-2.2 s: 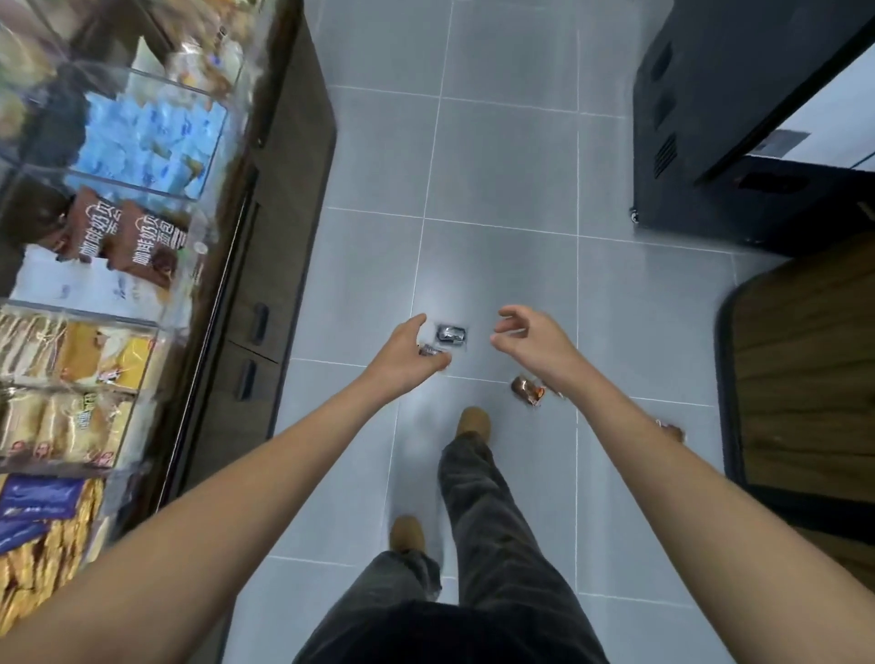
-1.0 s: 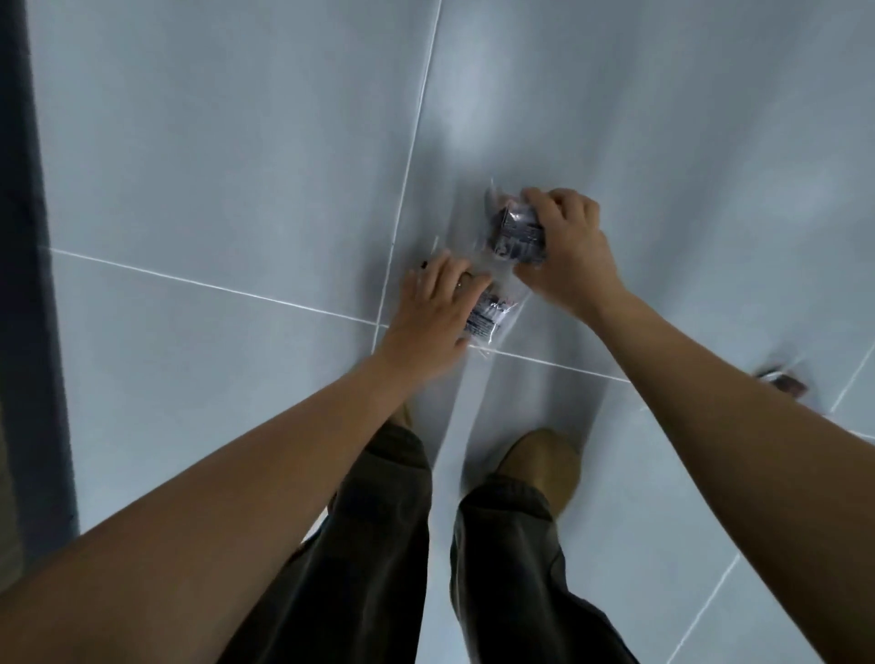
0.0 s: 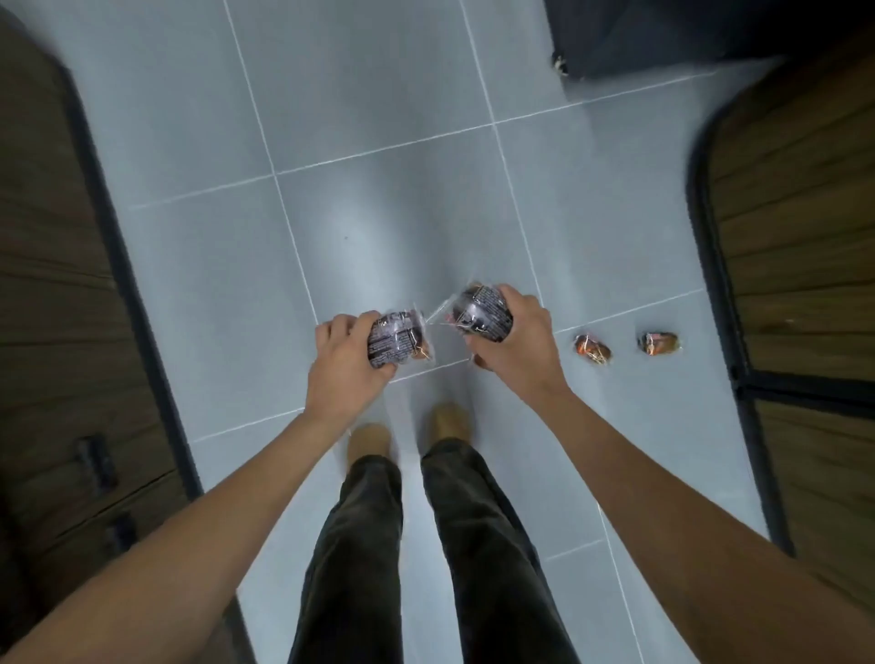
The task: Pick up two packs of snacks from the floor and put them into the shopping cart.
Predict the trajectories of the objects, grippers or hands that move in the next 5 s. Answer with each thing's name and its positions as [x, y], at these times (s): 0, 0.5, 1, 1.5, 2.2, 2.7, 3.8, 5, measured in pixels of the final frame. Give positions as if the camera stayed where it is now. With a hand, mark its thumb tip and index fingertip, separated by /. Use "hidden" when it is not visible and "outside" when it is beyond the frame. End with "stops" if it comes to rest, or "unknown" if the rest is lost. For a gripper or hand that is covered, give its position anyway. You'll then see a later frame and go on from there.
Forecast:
dark snack pack in clear wrapper: [395, 338] [699, 551] outside outside outside outside outside outside
dark snack pack in clear wrapper: [481, 312] outside hidden hidden outside outside outside outside
left hand: [395, 361]/[377, 317] [646, 564]/[684, 464] outside outside outside outside outside outside
right hand: [465, 335]/[488, 290] [828, 659]/outside unknown

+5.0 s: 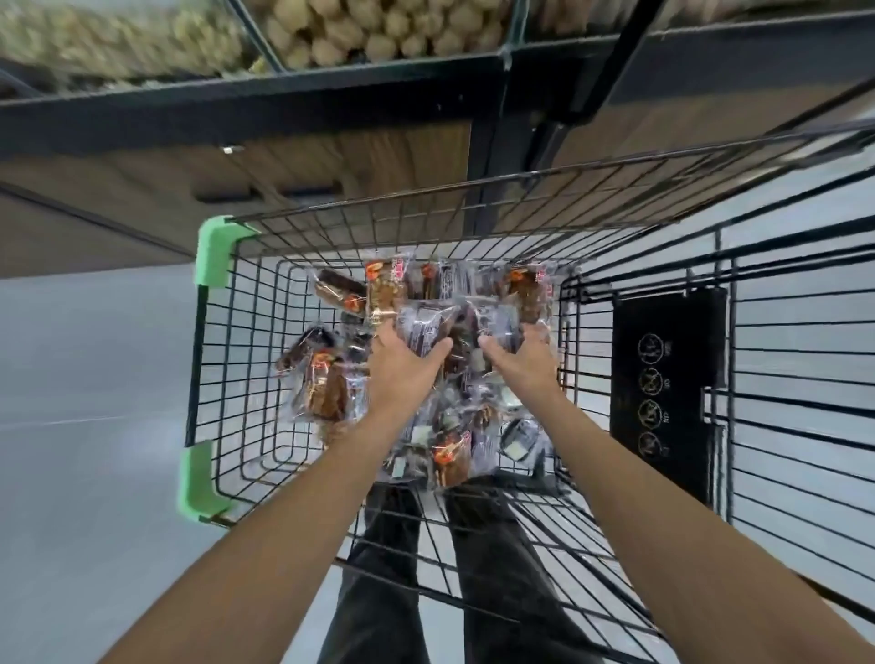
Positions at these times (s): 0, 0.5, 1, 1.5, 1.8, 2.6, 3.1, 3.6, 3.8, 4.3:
dark snack pack in clear wrapper: [496, 327] [482, 312] hidden hidden hidden hidden hidden hidden hidden hidden
left hand: [452, 339]/[394, 320] [424, 354]/[393, 323] [197, 407]/[140, 367] outside outside outside outside outside outside outside
right hand: [480, 337]/[498, 336] [469, 348]/[481, 319] [251, 385]/[266, 317] outside outside outside outside outside outside outside

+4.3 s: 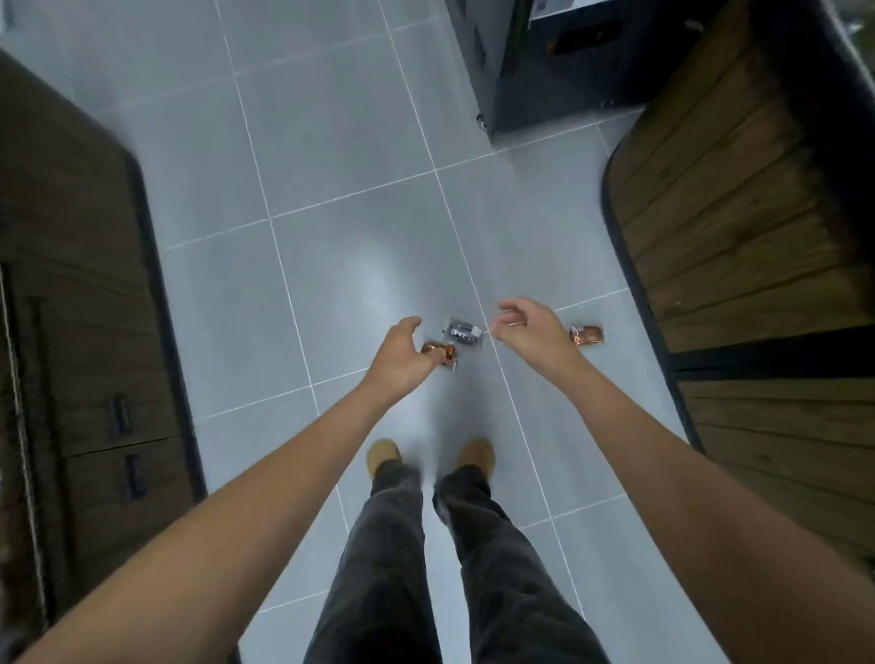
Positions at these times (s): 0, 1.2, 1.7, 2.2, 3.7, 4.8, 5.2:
brown snack pack with orange print: [439, 353] [444, 352] [454, 314] [592, 265] outside outside outside
dark snack pack in clear wrapper: [463, 333] [460, 332] [507, 317] [674, 342] outside outside outside
left hand: [445, 346]/[419, 315] [437, 359]/[446, 340] [456, 325]/[450, 301] [592, 296]/[590, 257] outside outside outside
right hand: [491, 327]/[494, 308] [462, 341]/[464, 322] [501, 326]/[518, 307] [650, 351]/[697, 341] outside outside outside

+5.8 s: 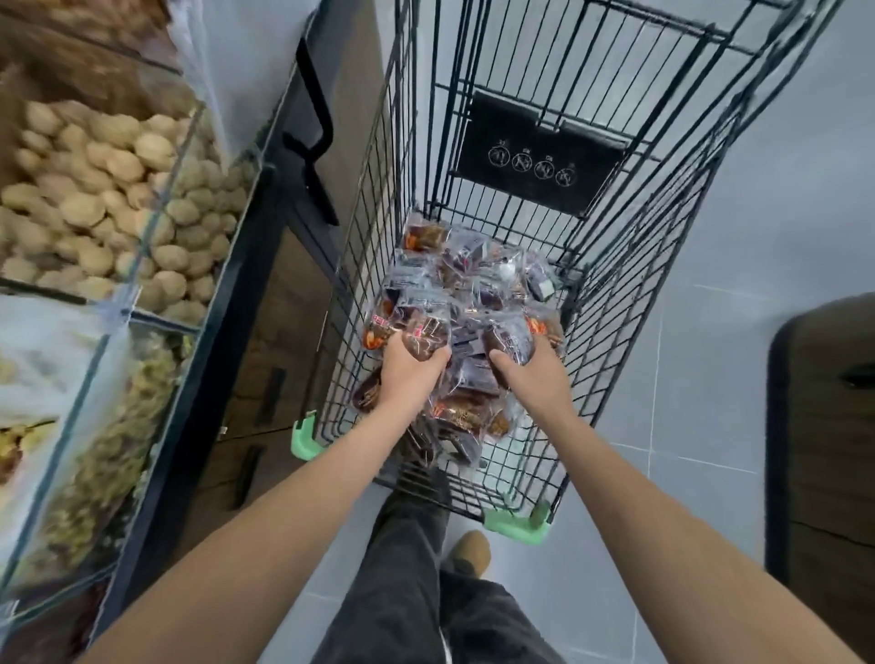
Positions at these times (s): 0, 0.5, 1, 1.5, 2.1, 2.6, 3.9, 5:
brown snack pack with orange print: [425, 330] [447, 282] [478, 295] hidden hidden hidden hidden hidden
dark snack pack in clear wrapper: [509, 338] [499, 296] [527, 293] hidden hidden hidden hidden hidden
left hand: [447, 344]/[409, 330] [469, 293]/[423, 279] [487, 282]/[440, 250] [394, 429]/[251, 348] unknown
right hand: [491, 348]/[523, 336] [480, 306]/[514, 292] [505, 282]/[517, 252] [497, 487]/[435, 335] unknown

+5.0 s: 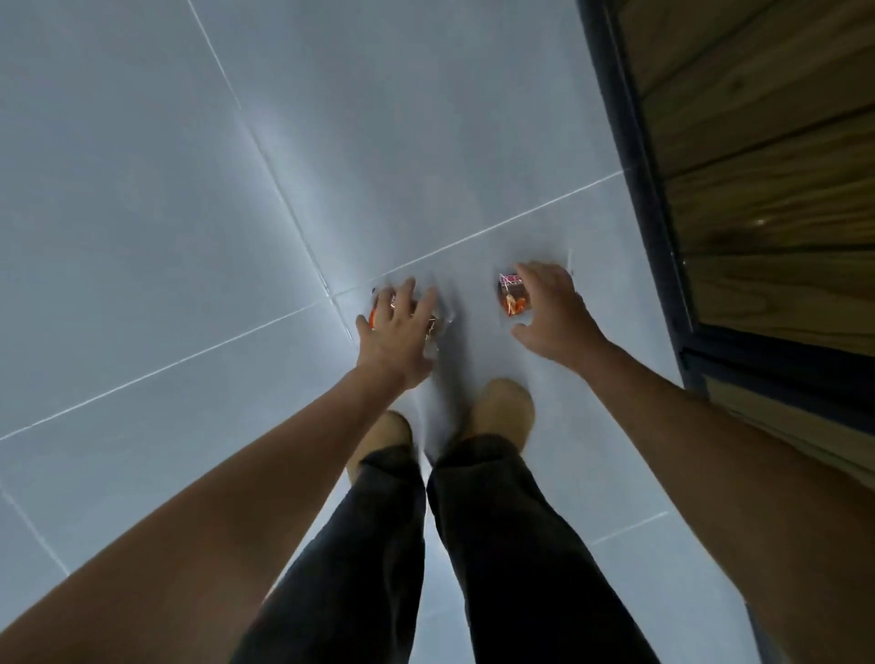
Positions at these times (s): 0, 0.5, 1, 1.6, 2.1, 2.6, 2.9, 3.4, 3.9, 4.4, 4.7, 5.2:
brown snack pack with orange print: [407, 318] [411, 316] [458, 327] hidden hidden hidden hidden hidden hidden outside outside outside
brown snack pack with orange print: [522, 290] [516, 296] [650, 353] hidden hidden hidden hidden hidden hidden hidden outside outside
left hand: [432, 357]/[429, 284] [422, 333]/[431, 294] [506, 408]/[449, 290] unknown
right hand: [516, 323]/[520, 268] [514, 311]/[517, 271] [631, 418]/[709, 297] unknown

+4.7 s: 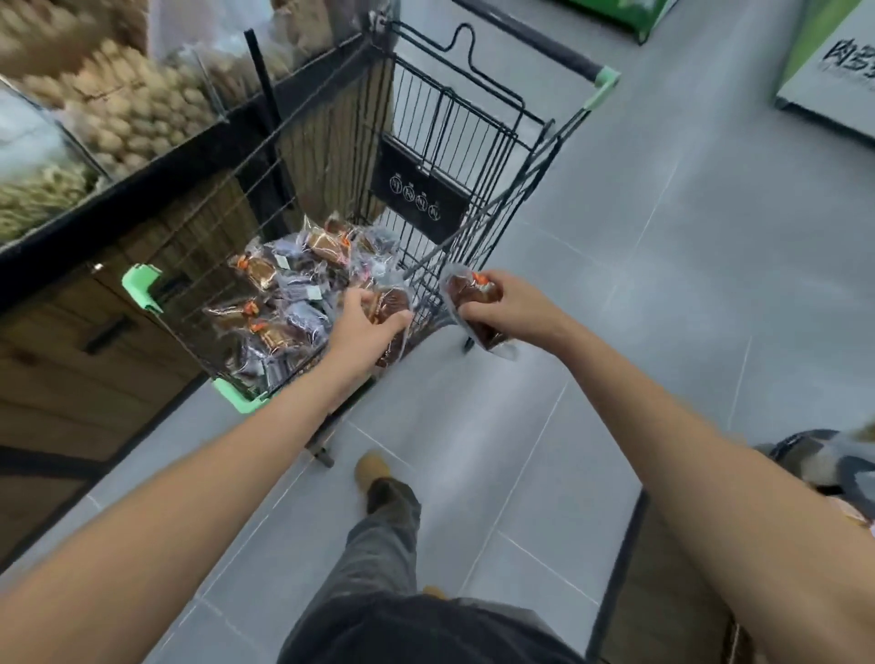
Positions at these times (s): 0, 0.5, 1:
brown snack pack with orange print: [390, 315] [222, 236] [255, 303]
brown snack pack with orange print: [474, 303] [319, 207] [302, 272]
left hand: [411, 310]/[381, 298] [242, 233]/[215, 238] [265, 291]/[249, 309]
right hand: [460, 310]/[463, 293] [305, 215]/[307, 200] [291, 280]/[296, 270]

